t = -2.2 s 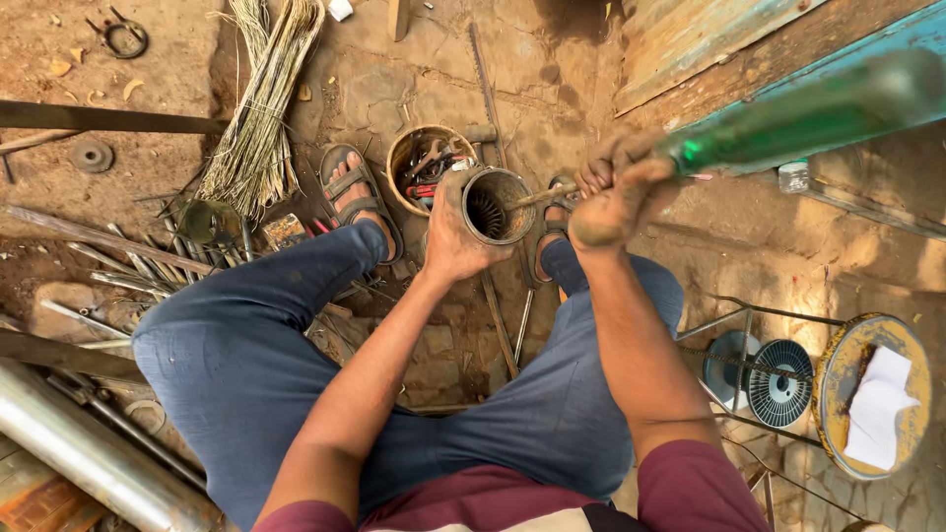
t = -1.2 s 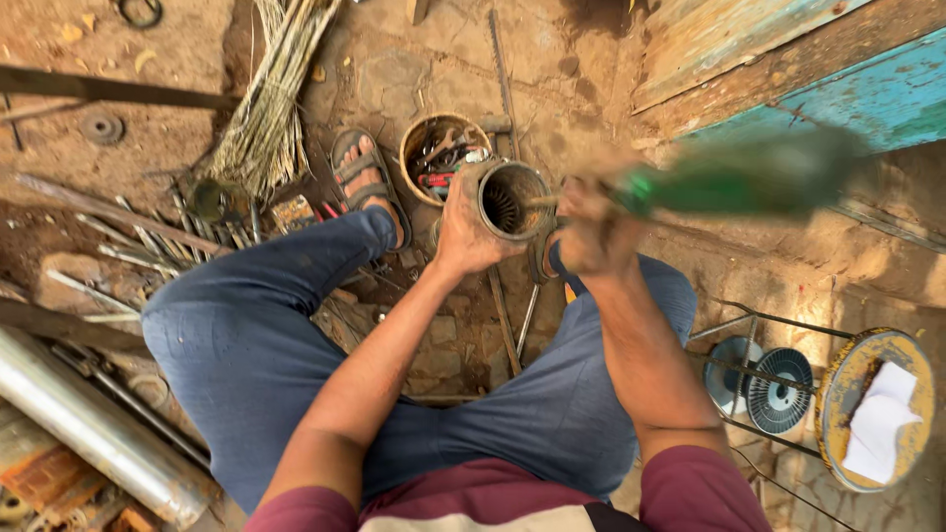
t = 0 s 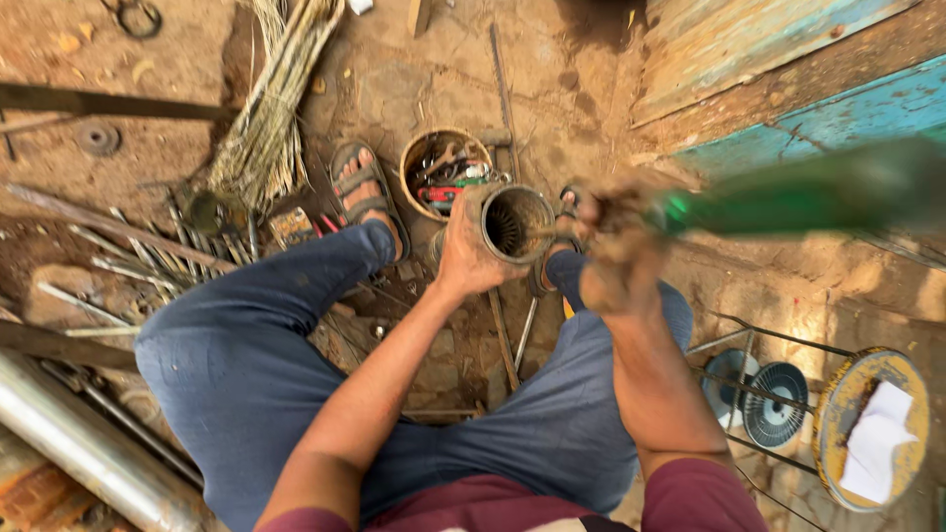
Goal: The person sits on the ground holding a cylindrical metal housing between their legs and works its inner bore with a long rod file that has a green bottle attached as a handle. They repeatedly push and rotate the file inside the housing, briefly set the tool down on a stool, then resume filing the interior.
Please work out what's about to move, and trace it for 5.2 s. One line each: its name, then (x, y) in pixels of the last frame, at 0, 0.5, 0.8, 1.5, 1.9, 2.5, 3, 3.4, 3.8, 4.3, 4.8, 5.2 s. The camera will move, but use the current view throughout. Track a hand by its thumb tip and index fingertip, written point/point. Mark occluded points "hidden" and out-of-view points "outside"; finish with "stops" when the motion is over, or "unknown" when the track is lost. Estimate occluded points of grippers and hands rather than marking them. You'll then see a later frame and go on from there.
long green-handled screwdriver-like tool: (680, 211) (691, 219) (687, 174) (627, 229) (659, 234) (604, 235) (613, 211) (653, 195) (603, 189) (662, 249) (674, 347) (640, 256)
cylindrical metal housing: (517, 225) (516, 224) (513, 219) (504, 218) (505, 217) (501, 216) (503, 218) (503, 218) (501, 218) (494, 228) (509, 236) (510, 235)
left hand: (527, 261)/(501, 188) (527, 260)/(501, 187) (524, 258)/(499, 186) (520, 254)/(494, 184) (521, 253)/(495, 184) (520, 257)/(491, 184) (525, 257)/(492, 184) (517, 257)/(496, 185) (518, 254)/(491, 185) (492, 274)/(505, 195) (508, 278)/(518, 197) (509, 282)/(523, 195)
right hand: (599, 237)/(595, 187) (622, 218)/(608, 182) (625, 195)/(616, 174) (576, 233)/(593, 209) (584, 216)/(603, 200) (550, 246)/(554, 227) (574, 227)/(605, 196) (579, 201)/(592, 181) (567, 217)/(589, 189) (586, 239)/(613, 223) (574, 272)/(593, 255) (578, 255)/(603, 238)

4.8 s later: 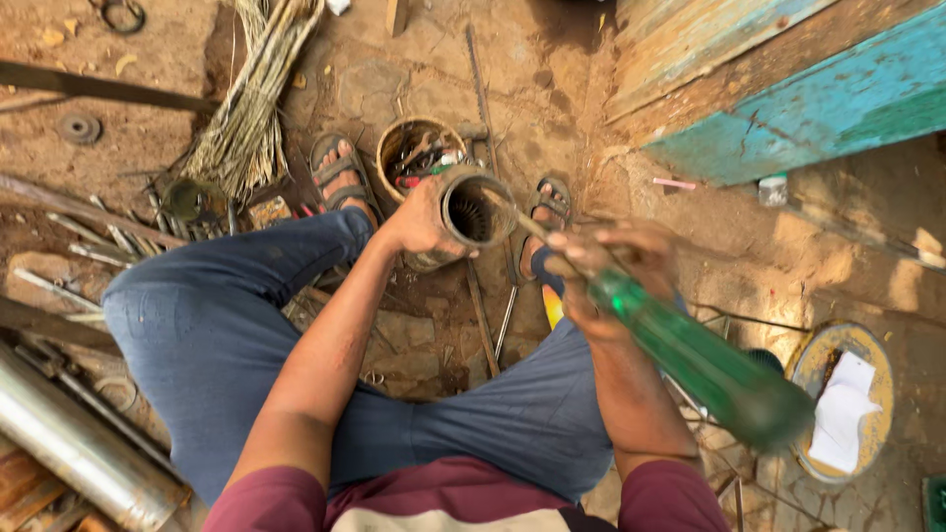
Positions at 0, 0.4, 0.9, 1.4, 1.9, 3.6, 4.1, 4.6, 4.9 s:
long green-handled screwdriver-like tool: (624, 299) (589, 210) (575, 209) (584, 193) (559, 232) (861, 365) outside outside outside
cylindrical metal housing: (477, 211) (476, 210) (471, 211) (470, 212) (469, 213) (405, 213) (413, 217) (421, 222) (437, 236)
white paper slip: (844, 408) (844, 408) (844, 408) (844, 408) (844, 408) (844, 408) outside outside (852, 514)
left hand: (477, 253)/(485, 174) (477, 255)/(489, 171) (474, 257)/(488, 176) (475, 259)/(489, 177) (475, 259)/(487, 175) (430, 227)/(424, 200) unknown
right hand: (530, 232)/(545, 212) (532, 213)/(552, 193) (531, 230)/(552, 192) (539, 211)/(555, 189) (515, 231)/(531, 209) (780, 330)/(801, 317) outside outside (820, 502)/(828, 509)

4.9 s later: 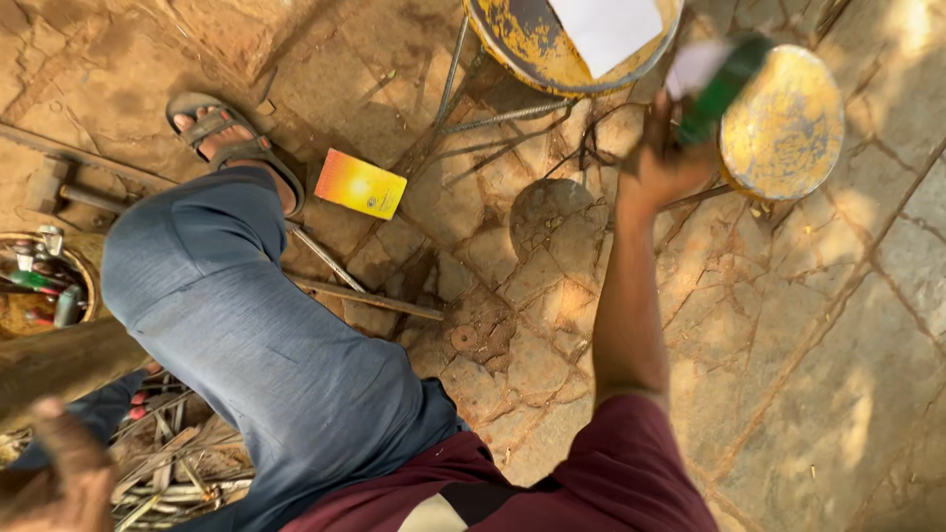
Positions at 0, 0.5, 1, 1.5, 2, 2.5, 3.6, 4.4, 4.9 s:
long green-handled screwdriver-like tool: (702, 118) (587, 8) (613, 44) (590, 52) (555, 35) (557, 55) hidden outside outside
cylindrical metal housing: (59, 369) (39, 361) (39, 361) (39, 361) (39, 361) (39, 361) (39, 361) (42, 334) (35, 334)
white paper slip: (695, 66) outside outside outside outside outside stops
left hand: (75, 404)/(36, 398) (272, 358)/(254, 346) (331, 297)/(309, 298) (304, 283)/(274, 285) outside outside outside (46, 378)/outside (43, 381)/outside
right hand: (665, 89)/(679, 85) (586, 27)/outside (611, 56)/(610, 24) (601, 56)/(597, 24) (574, 48)/(575, 11) (576, 44)/(574, 36) outside outside outside

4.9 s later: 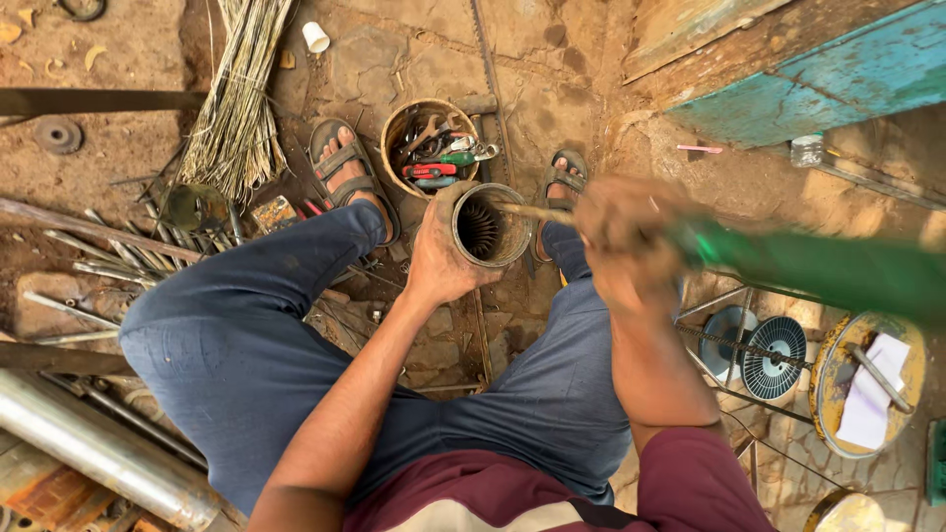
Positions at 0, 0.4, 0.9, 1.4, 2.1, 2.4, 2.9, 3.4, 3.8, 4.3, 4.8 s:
long green-handled screwdriver-like tool: (717, 245) (664, 359) (684, 413) (727, 367) (676, 265) (708, 267) (722, 207) (699, 170) (717, 154) (704, 132) (698, 160)
right hand: (633, 234)/(639, 252) (580, 333)/(592, 315) (587, 356)/(587, 333) (612, 319)/(627, 315) (611, 260)/(601, 260) (655, 248)/(617, 251) (660, 170)/(630, 179) (651, 129)/(618, 167) (658, 116)/(618, 161) (650, 117)/(635, 143) (642, 139)/(616, 178)

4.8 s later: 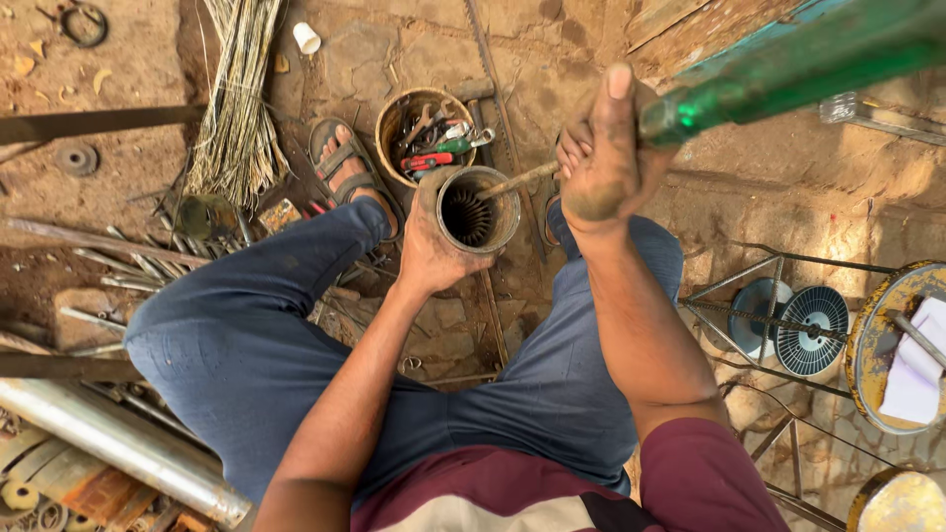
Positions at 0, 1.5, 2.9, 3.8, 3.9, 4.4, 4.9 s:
long green-handled screwdriver-like tool: (684, 114) (714, 152) (823, 216) (698, 225) (695, 225) (660, 220) (653, 201)
cylindrical metal housing: (477, 210) (480, 210) (481, 179) (479, 202) stops
left hand: (495, 252)/(460, 173) (495, 256)/(463, 175) (507, 216)/(457, 150) (489, 259)/(463, 148) (499, 254)/(460, 157) (500, 247)/(469, 166) (498, 248)/(468, 166)
right hand: (621, 96)/(600, 143) (656, 124)/(623, 157) (872, 294)/(749, 183) (738, 293)/(653, 210) (714, 281)/(634, 205) (669, 267)/(593, 213) (671, 251)/(597, 200)

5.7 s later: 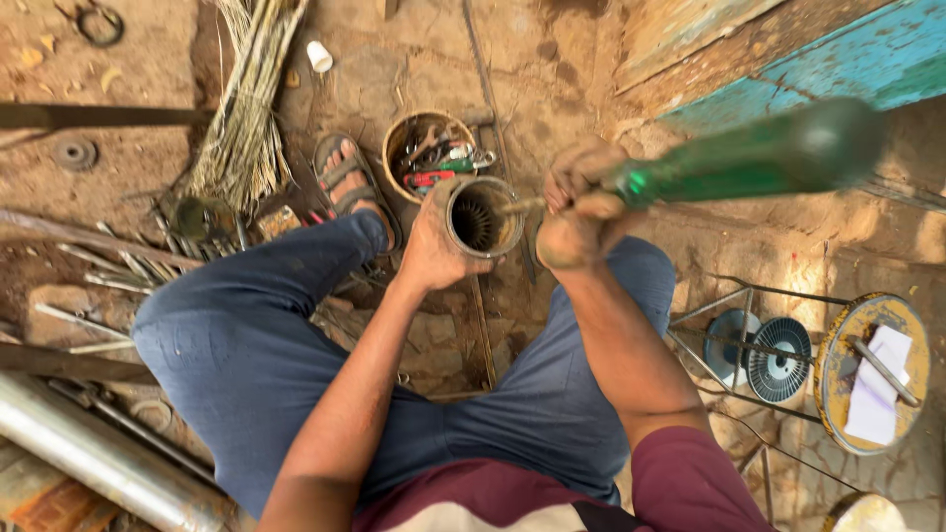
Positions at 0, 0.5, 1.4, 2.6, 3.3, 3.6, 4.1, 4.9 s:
long green-handled screwdriver-like tool: (643, 182) (637, 179) (623, 160) (674, 168) (668, 177) (677, 163) (696, 169) (714, 182)
right hand: (614, 222)/(589, 191) (590, 207)/(578, 185) (578, 170)/(574, 166) (620, 203)/(612, 185) (613, 191)/(599, 178) (624, 188)/(610, 177) (640, 186)/(609, 186) (650, 176)/(621, 187)

